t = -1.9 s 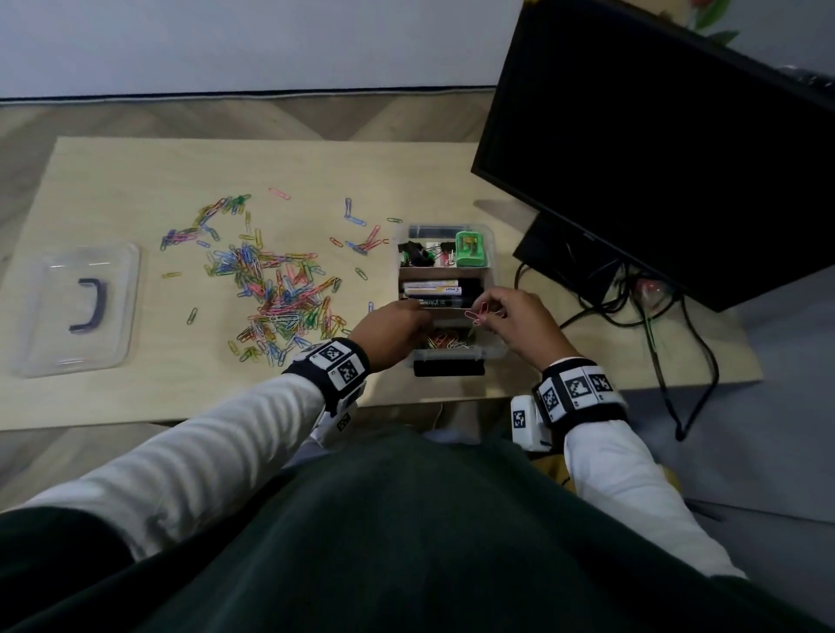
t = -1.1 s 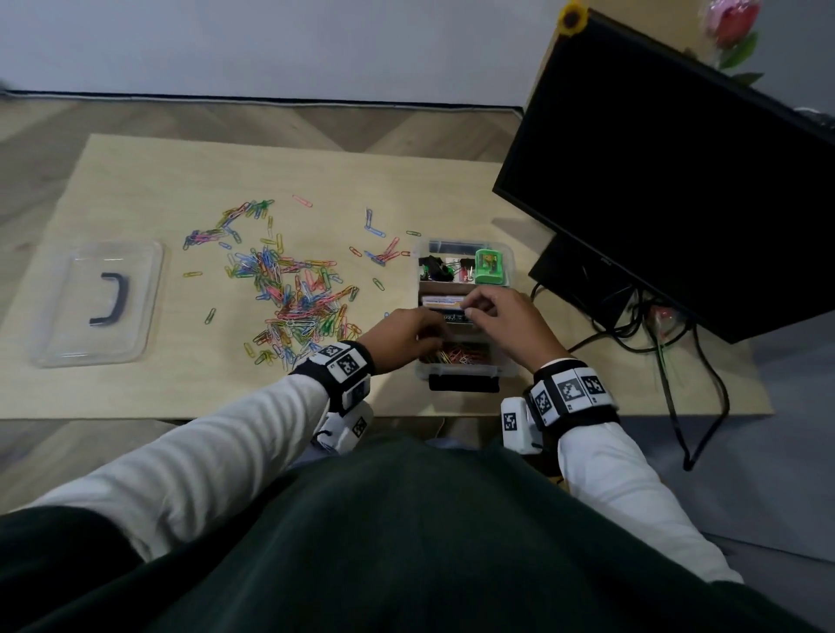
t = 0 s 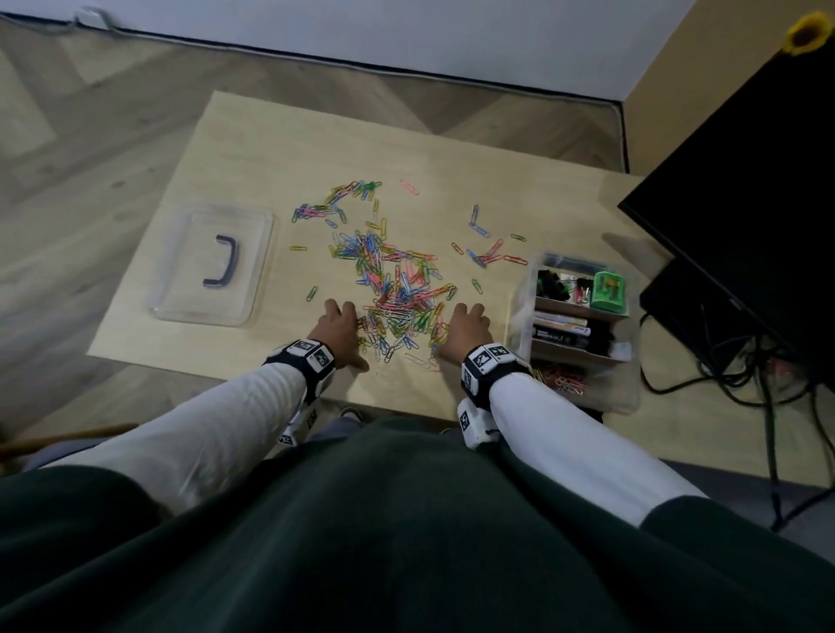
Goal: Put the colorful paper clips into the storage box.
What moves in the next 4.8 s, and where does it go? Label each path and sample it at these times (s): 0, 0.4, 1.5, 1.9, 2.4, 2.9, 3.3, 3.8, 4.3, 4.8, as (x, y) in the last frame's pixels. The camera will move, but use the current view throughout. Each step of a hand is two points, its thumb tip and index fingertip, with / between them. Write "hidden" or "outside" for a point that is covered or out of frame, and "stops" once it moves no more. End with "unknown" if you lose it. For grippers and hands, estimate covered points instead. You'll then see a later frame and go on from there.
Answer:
bunch of colorful paper clips: (398, 326) (401, 324) (401, 306) (396, 303) (407, 297) (435, 285) (520, 290) (589, 339) (601, 361) (589, 377)
left hand: (380, 367)/(346, 328) (390, 374)/(395, 299) (378, 306)/(378, 304) (375, 309)/(377, 304) (380, 307)/(383, 304) (409, 302)/(412, 301) (512, 315)/(512, 318) (556, 365)/(556, 360) (549, 344)/(556, 318) (547, 341)/(549, 328)
right hand: (436, 350)/(461, 317) (412, 350)/(421, 305) (434, 316)/(433, 314) (425, 318)/(423, 309) (440, 298)/(437, 301) (449, 277)/(449, 275) (523, 286)/(525, 283) (600, 345)/(603, 342) (603, 365)/(602, 362) (602, 374)/(594, 366)

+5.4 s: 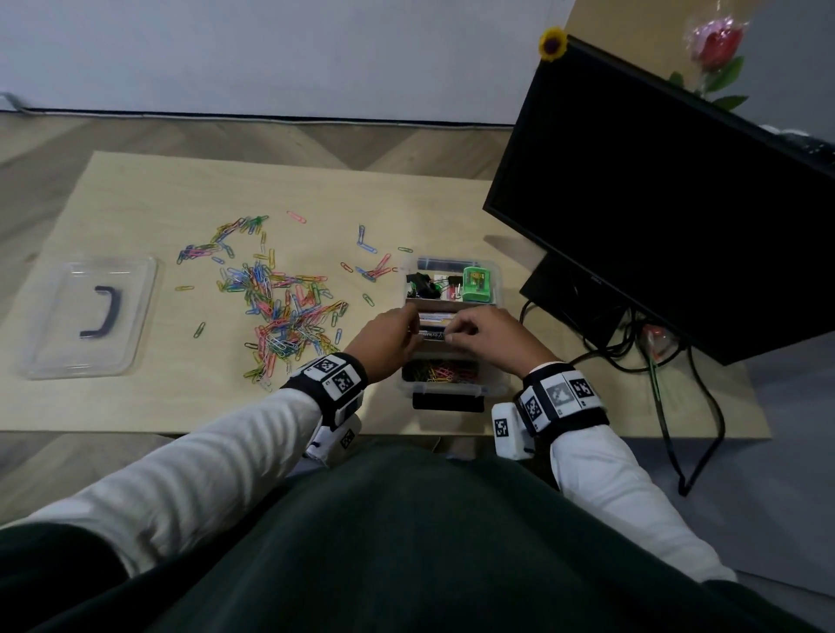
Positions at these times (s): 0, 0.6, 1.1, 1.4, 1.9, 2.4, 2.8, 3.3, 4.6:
bunch of colorful paper clips: hidden (309, 328) (290, 335) (290, 339) (275, 337) (282, 332) (299, 320) (396, 327) (488, 345)
left hand: (418, 335)/(413, 328) (298, 341)/(289, 310) (272, 362)/(287, 325) (268, 353)/(273, 336) (254, 343)/(249, 339) (250, 333)/(246, 335) (279, 333)/(269, 332) (384, 336)/(378, 334) (466, 359)/(472, 352)
right hand: (446, 338)/(445, 340) (326, 320)/(324, 303) (320, 356)/(293, 314) (319, 351)/(294, 316) (308, 326)/(298, 322) (313, 320)/(307, 323) (323, 303)/(322, 302) (409, 311)/(409, 306) (493, 348)/(491, 345)

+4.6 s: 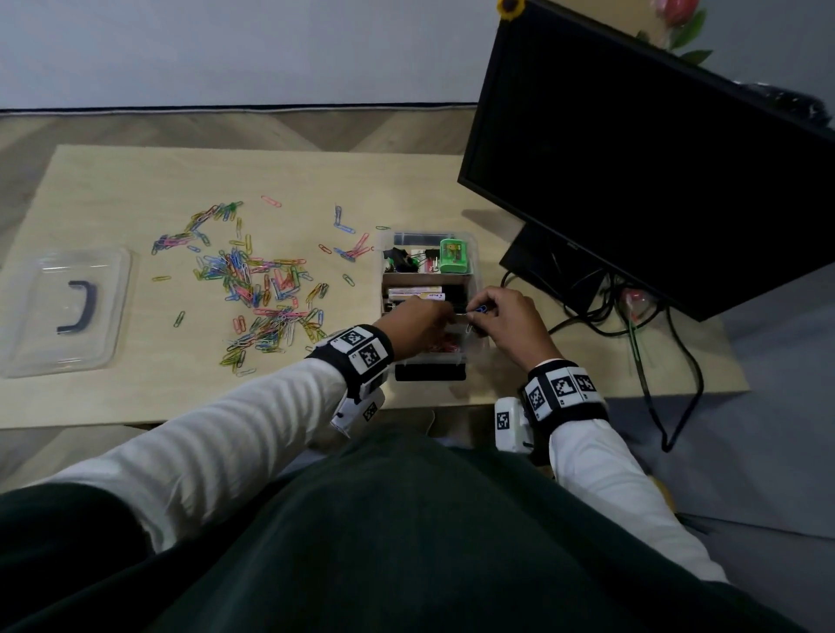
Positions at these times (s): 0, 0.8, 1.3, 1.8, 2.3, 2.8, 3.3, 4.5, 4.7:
bunch of colorful paper clips: (466, 313) (445, 340) (417, 344) hidden hidden hidden hidden hidden hidden
bunch of colorful paper clips: hidden hidden hidden (288, 328) (288, 328) (284, 325) (276, 317) (269, 275) (271, 268)
left hand: (444, 328)/(451, 322) (385, 282)/(370, 272) (381, 283)/(369, 271) (279, 349)/(255, 301) (251, 374)/(228, 305) (251, 338)/(251, 308) (255, 314)/(250, 312) (232, 284)/(235, 290) (240, 281)/(243, 286)
right hand: (470, 316)/(469, 313) (449, 332)/(449, 332) (423, 309)/(429, 318) (315, 306)/(312, 282) (289, 340)/(292, 282) (279, 332)/(287, 289) (283, 302)/(281, 304) (292, 264)/(292, 262) (288, 254)/(285, 249)

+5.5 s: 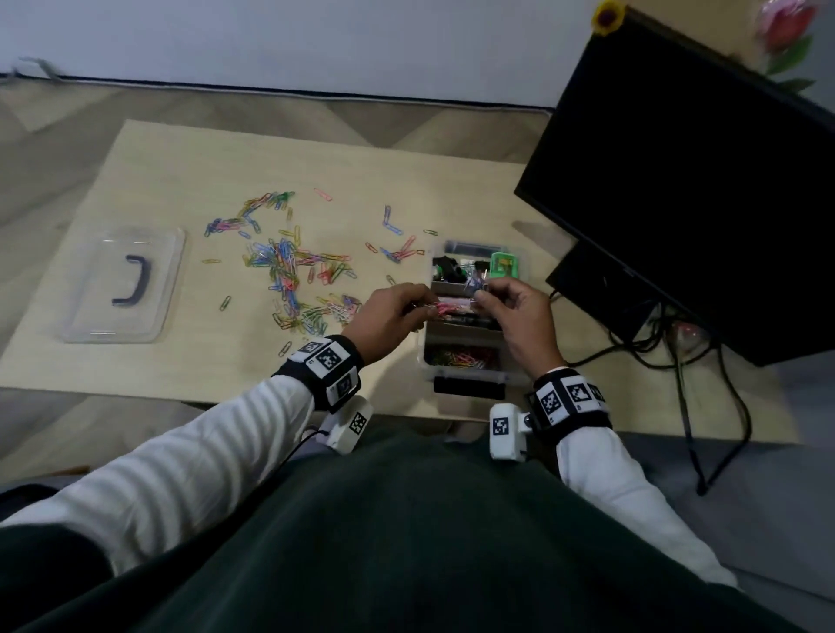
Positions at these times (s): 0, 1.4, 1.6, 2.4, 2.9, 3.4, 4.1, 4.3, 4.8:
bunch of colorful paper clips: (457, 300) (475, 360) (475, 360) hidden hidden hidden hidden hidden hidden
bunch of colorful paper clips: hidden hidden hidden hidden (312, 319) (310, 319) (317, 309) (319, 302) (321, 280)
left hand: (434, 308)/(434, 311) (425, 328)/(430, 307) (425, 327)/(431, 306) (372, 331)/(351, 292) (305, 365)/(284, 298) (312, 347)/(287, 279) (304, 311)/(298, 310) (300, 306)/(292, 309) (296, 289)/(292, 291)
right hand: (478, 294)/(478, 287) (494, 353)/(488, 339) (493, 350)/(487, 338) (411, 296)/(406, 290) (341, 340)/(334, 295) (325, 334)/(331, 294) (337, 298)/(333, 297) (339, 289)/(343, 292) (349, 276)/(349, 274)

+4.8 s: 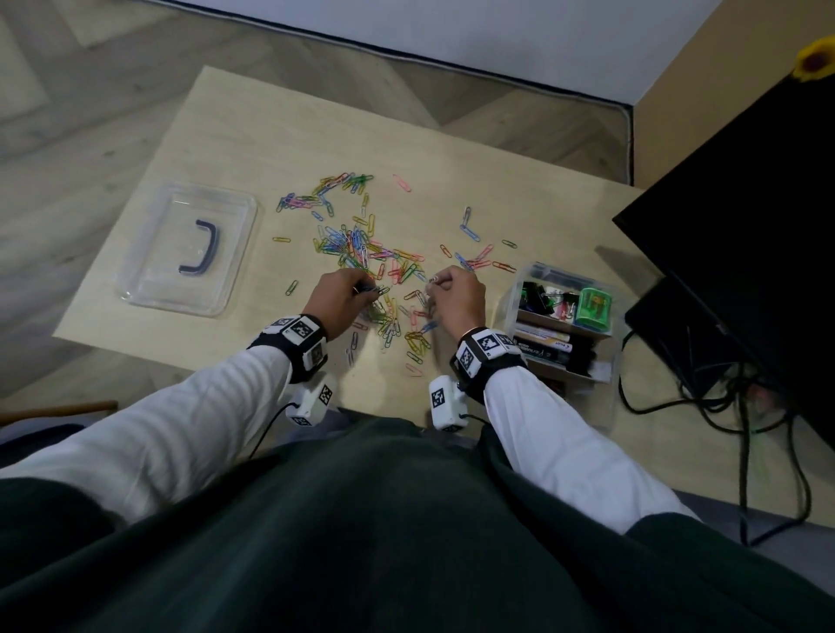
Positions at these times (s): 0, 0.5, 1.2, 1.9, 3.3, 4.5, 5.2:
bunch of colorful paper clips: (402, 287) (468, 286) (569, 370) (554, 400) hidden hidden hidden
bunch of colorful paper clips: hidden hidden hidden hidden (373, 319) (397, 318) (415, 298)
left hand: (376, 293)/(371, 294) (445, 290)/(439, 293) (540, 380)/(540, 375) (522, 383)/(527, 382) (342, 362)/(342, 298) (382, 327)/(379, 318) (392, 311)/(386, 312)
right hand: (429, 287)/(432, 285) (479, 295)/(483, 291) (578, 381)/(584, 378) (572, 391)/(568, 383) (409, 380)/(398, 306) (424, 324)/(413, 313) (437, 295)/(431, 282)

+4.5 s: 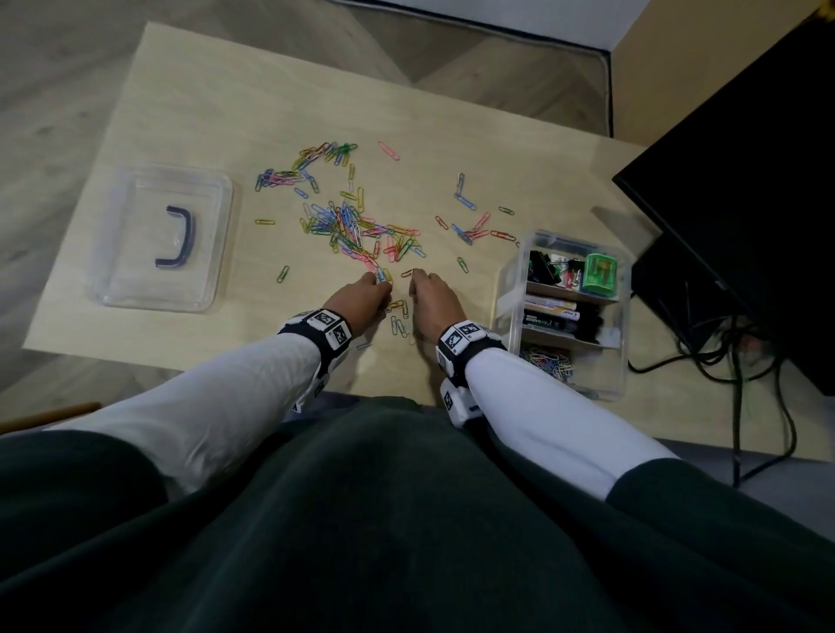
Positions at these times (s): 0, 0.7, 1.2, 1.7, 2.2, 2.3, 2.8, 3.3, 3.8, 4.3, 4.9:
clear plastic storage box: (566, 316) (566, 316) (566, 316) (566, 316) (566, 316) (566, 316) (566, 316) (551, 314) (541, 305) (555, 294) (555, 294)
bunch of colorful paper clips: (398, 298) (418, 276) (517, 298) (580, 328) (585, 342) (586, 344) (571, 372) hidden hidden hidden hidden
left hand: (384, 309)/(379, 300) (395, 293)/(388, 293) (511, 312)/(504, 312) (560, 351)/(554, 347) (562, 352)/(554, 352) (562, 352)/(554, 351) (568, 339)/(563, 338) (527, 291)/(515, 271) (503, 283)/(491, 262) (357, 275)/(339, 245) (289, 251)/(272, 225)
right hand: (427, 303)/(415, 292) (441, 271)/(434, 259) (520, 282)/(519, 264) (587, 331)/(585, 314) (593, 355)/(587, 342) (593, 355)/(586, 343) (623, 333)/(618, 322) (625, 325)/(623, 296) (600, 291)/(611, 261) (443, 247)/(451, 211) (433, 241)/(467, 219)

